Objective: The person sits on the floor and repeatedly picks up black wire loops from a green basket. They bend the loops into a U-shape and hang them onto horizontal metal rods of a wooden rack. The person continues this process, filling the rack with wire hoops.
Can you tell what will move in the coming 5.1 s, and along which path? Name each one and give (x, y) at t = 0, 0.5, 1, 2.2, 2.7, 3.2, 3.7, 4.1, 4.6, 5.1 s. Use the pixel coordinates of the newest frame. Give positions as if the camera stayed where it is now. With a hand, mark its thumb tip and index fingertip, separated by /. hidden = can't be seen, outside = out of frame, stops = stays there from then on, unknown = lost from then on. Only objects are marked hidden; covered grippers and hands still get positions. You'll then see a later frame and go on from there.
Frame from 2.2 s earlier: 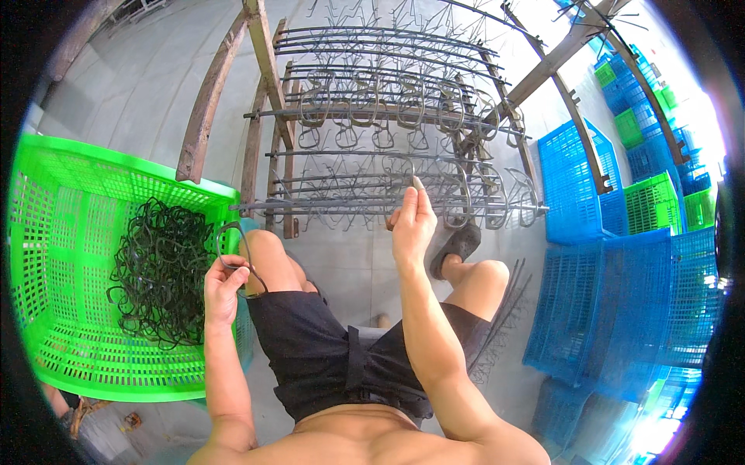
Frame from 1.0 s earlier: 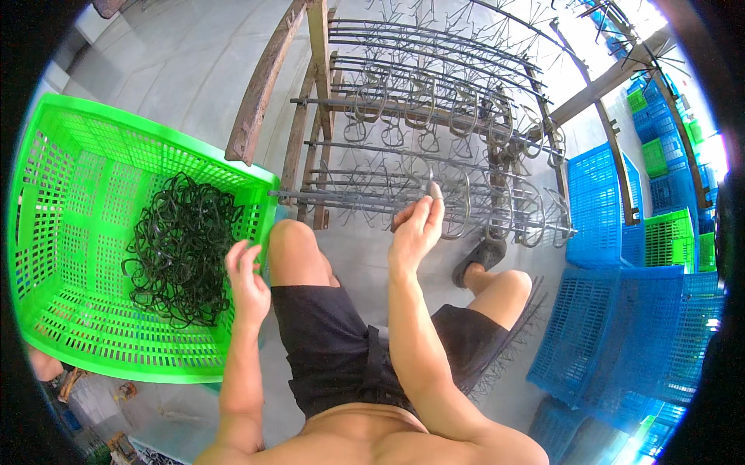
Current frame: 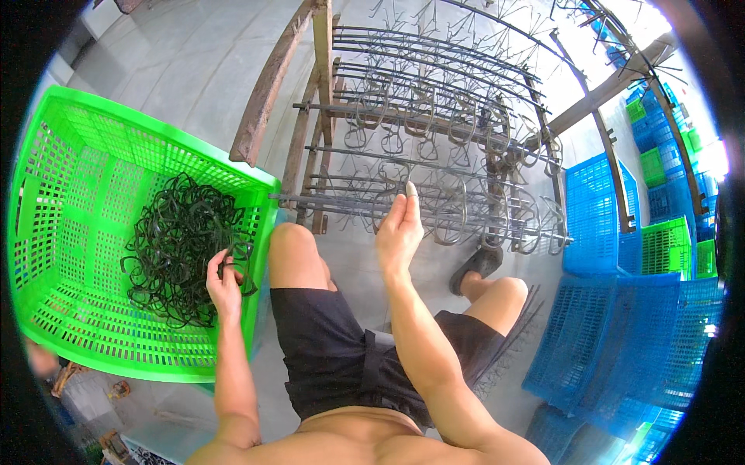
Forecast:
black eyeglass frames: (236, 262) (240, 247) (244, 246) (244, 232) (236, 232) (239, 236) (241, 239) (246, 242) (238, 237) (251, 255)
left hand: (227, 261)/(222, 248) (235, 258)/(220, 245) (237, 259)/(224, 246) (241, 282)/(233, 270) (241, 280)/(236, 267) (239, 279)/(236, 268) (247, 280)/(241, 273) (259, 290)/(243, 298) (234, 287)/(228, 278) (245, 292)/(239, 278)
right hand: (400, 196)/(407, 185) (407, 217)/(416, 202) (413, 217)/(412, 202) (243, 222)/(261, 213) (240, 235)/(258, 238) (249, 222)/(252, 236) (245, 213)/(250, 231) (257, 208)/(259, 221) (236, 226)/(240, 227) (263, 202)/(267, 216)

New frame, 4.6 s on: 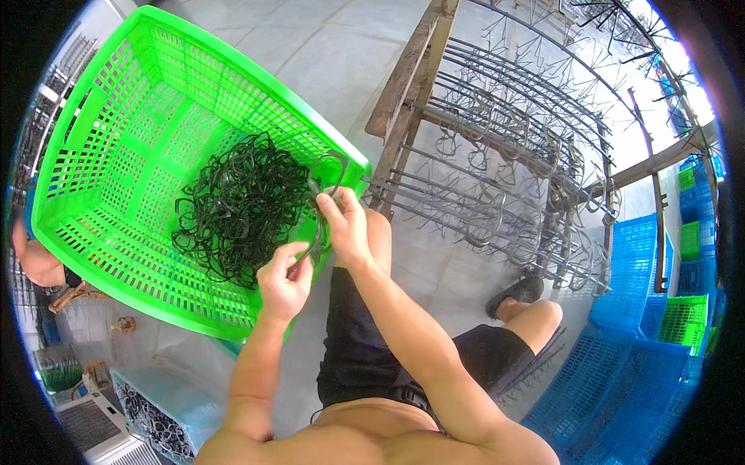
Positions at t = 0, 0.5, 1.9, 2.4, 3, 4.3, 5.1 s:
black eyeglass frame: hidden hidden (403, 248) (440, 197) (446, 196) (434, 193) (503, 252)
black eyeglass frames: (322, 209) (331, 230) (373, 200) (407, 192) (406, 201) (398, 188) (360, 243)
left hand: (306, 257)/(304, 247) (311, 265)/(310, 250) (348, 209)/(365, 209) (395, 190)/(405, 188) (403, 189)/(410, 197) (384, 181)/(398, 187) (349, 258)/(356, 255)
right hand: (322, 198)/(324, 201) (359, 183)/(358, 197) (412, 243)/(417, 234) (450, 207)/(452, 197) (447, 207)/(455, 198) (429, 199)/(440, 189) (406, 278)/(411, 268)

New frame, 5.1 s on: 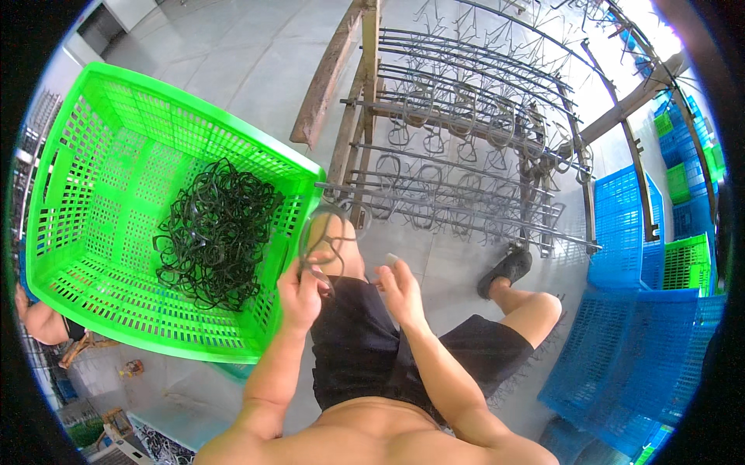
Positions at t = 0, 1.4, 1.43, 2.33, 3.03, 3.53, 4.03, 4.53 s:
black eyeglass frames: (322, 246) (481, 289) (481, 289) (487, 293) (567, 233) (563, 222) stops
left hand: (313, 263)/(322, 259) (465, 295)/(470, 289) (465, 296)/(470, 289) (469, 293)/(470, 290) (252, 216)/(236, 213) (256, 223)/(244, 222) (263, 215)/(247, 211) (228, 223)/(236, 232)
right hand: (380, 273)/(385, 262) (593, 243)/(590, 237) (593, 242)/(591, 235) (591, 243)/(600, 238) (575, 243)/(570, 237) (573, 233)/(567, 227) (565, 229)/(561, 222) (563, 236)/(573, 233)

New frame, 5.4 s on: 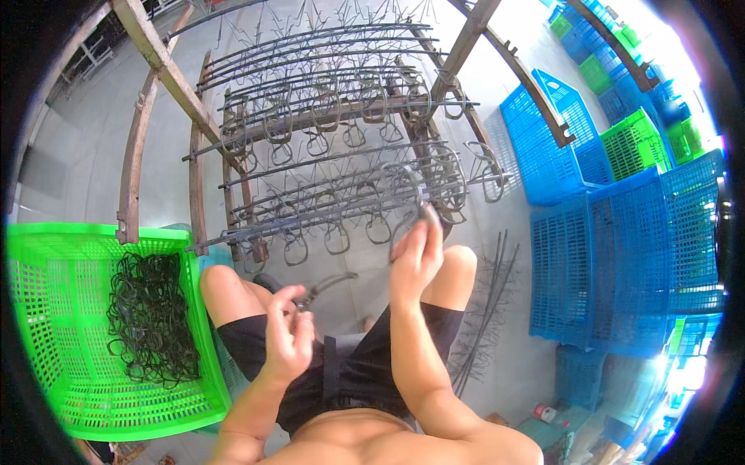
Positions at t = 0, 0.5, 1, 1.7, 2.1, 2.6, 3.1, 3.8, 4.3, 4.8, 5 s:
black eyeglass frame: (410, 212) (406, 181) (397, 185) (408, 188) stops
black eyeglass frame: (317, 295) (250, 322) (270, 299) (313, 301) (373, 189) (364, 186) (351, 191) (359, 192) stops
black eyeglass frame: hidden hidden hidden hidden hidden hidden hidden (194, 289) (303, 213) (305, 203) (303, 202)
black eyeglass frame: hidden hidden hidden hidden hidden hidden (163, 269) (203, 321) (232, 312) (229, 287) (230, 288)
left hand: (305, 318)/(294, 291) (261, 334)/(258, 317) (286, 314)/(264, 287) (307, 305)/(300, 292) (176, 276)/(162, 281) (179, 276)/(173, 273) (162, 277)/(166, 273) (174, 312)/(192, 312) (219, 306)/(226, 279) (238, 311)/(230, 293) (239, 309)/(231, 294)
right hand: (414, 227)/(414, 210) (422, 184)/(418, 172) (401, 187)/(402, 174) (329, 297)/(317, 271) (377, 192)/(374, 181) (377, 197)/(373, 184) (358, 198)/(360, 183) (371, 199)/(369, 194) (319, 224)/(316, 209) (321, 211)/(319, 196) (314, 209)/(314, 193)

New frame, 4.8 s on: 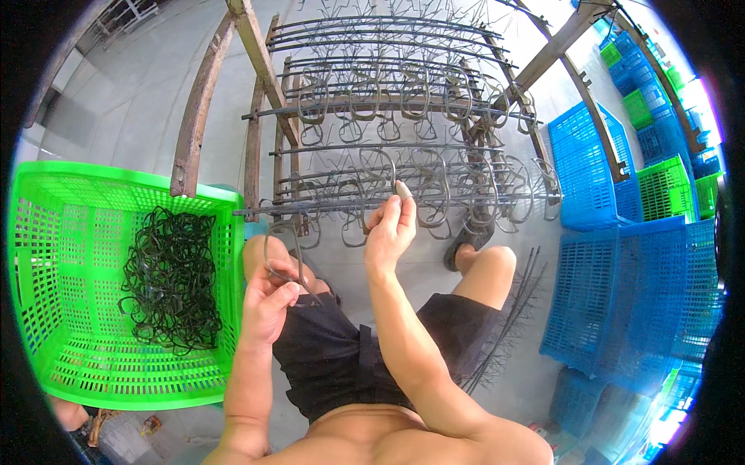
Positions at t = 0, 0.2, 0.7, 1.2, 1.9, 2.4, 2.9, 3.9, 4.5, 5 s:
metal rod with wire hooks: (398, 203) (398, 203) (398, 203) (398, 203) (398, 203) (398, 203) (411, 201) (430, 64) (395, 39) (406, 20)
black eyeglass frame: (287, 262) (287, 262) (285, 256) (294, 216) (326, 190) (313, 196) hidden hidden hidden hidden
left hand: (295, 288)/(286, 268) (294, 286)/(287, 269) (289, 280)/(290, 261) (297, 239)/(293, 220) (297, 200)/(306, 197) (294, 198)/(301, 204) (278, 210)/(274, 196) (222, 45)/(217, 36) (180, 22)/(182, 16) unknown
right hand: (395, 197)/(393, 182) (388, 194)/(388, 178) (379, 195)/(386, 180) (322, 241)/(325, 218) (335, 195)/(340, 181) (317, 197)/(325, 181) (495, 293)/(491, 286) (612, 157)/(614, 148) (565, 77)/(564, 71) unknown

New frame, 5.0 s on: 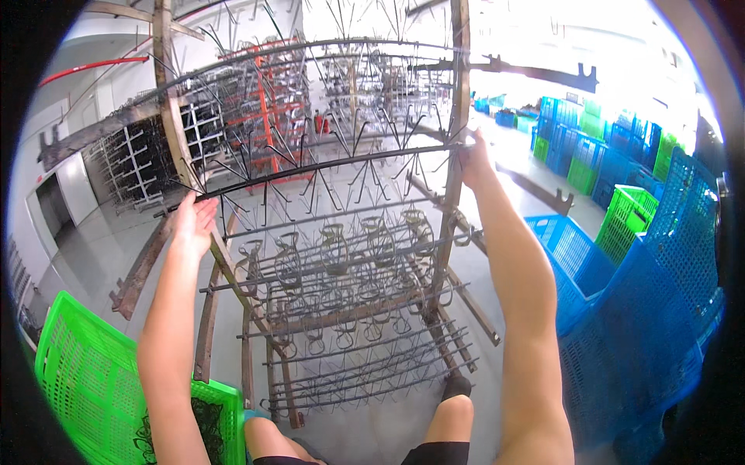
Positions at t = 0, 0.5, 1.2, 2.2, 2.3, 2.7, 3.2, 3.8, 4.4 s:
metal rod with wire hooks: (326, 165) (409, 363) (375, 378) (355, 389) stops
tangled bunch of black eyeglass frames: hidden hidden hidden (173, 439) (173, 439) (177, 420) (193, 427) (177, 434) (176, 438)
left hand: (191, 190)/(206, 197) (261, 374)/(276, 367) (284, 390)/(290, 390) (182, 441)/(167, 447) (179, 434)/(163, 438) (178, 416)/(163, 405) (193, 435)/(185, 426) (176, 438)/(176, 437) (155, 441)/(164, 444)
right hand: (477, 127)/(466, 135) (581, 306)/(580, 296) (488, 361)/(492, 352) (355, 459)/(359, 457) (353, 461)/(358, 458) outside (318, 464)/(318, 462) (197, 441)/(185, 421) (197, 433)/(197, 430)

